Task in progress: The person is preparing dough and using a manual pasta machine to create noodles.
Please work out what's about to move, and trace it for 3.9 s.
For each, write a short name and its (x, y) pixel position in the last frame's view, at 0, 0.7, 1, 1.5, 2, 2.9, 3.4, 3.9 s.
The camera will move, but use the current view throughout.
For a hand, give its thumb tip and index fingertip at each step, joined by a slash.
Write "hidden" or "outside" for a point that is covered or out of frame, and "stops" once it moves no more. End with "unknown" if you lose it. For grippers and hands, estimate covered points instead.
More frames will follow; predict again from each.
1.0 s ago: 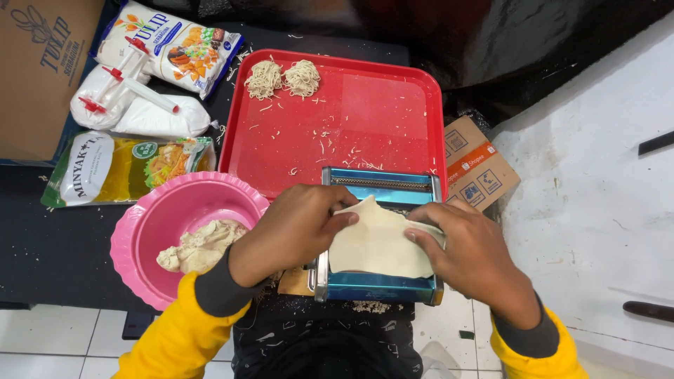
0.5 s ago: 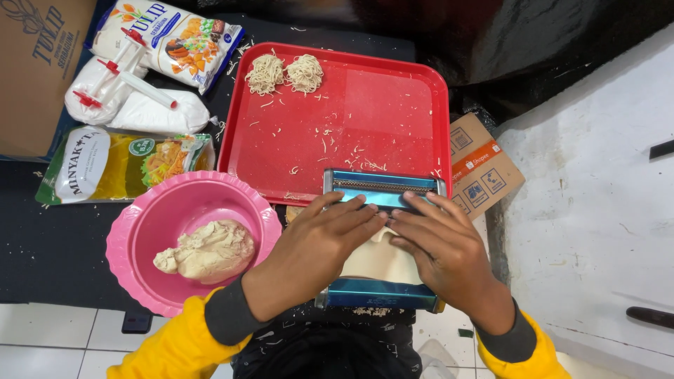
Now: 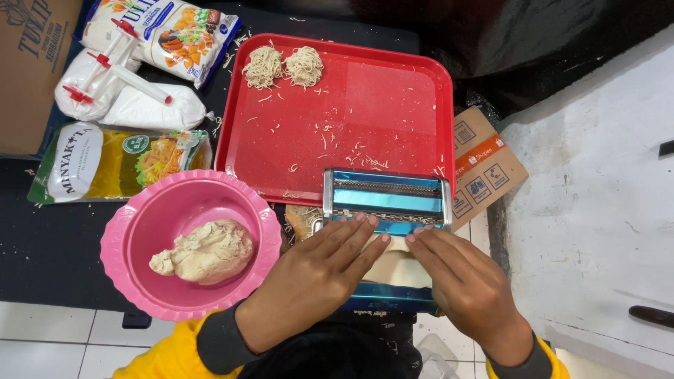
flat sheet of pale dough: (394, 264) (397, 266) (390, 264) (383, 259) (395, 263) (408, 269) (399, 238) (400, 288)
left hand: (356, 256)/(384, 236) (395, 292)/(398, 241) (400, 306)/(392, 242) (380, 289)/(376, 259) (369, 258)/(364, 249) (393, 260)/(397, 232) (401, 242)/(408, 219) (391, 271)/(410, 267)
right hand: (436, 254)/(411, 241) (391, 297)/(406, 247) (386, 302)/(398, 245) (377, 309)/(387, 259) (444, 262)/(444, 243) (442, 265)/(443, 263) (517, 251)/(510, 245) (478, 298)/(474, 282)

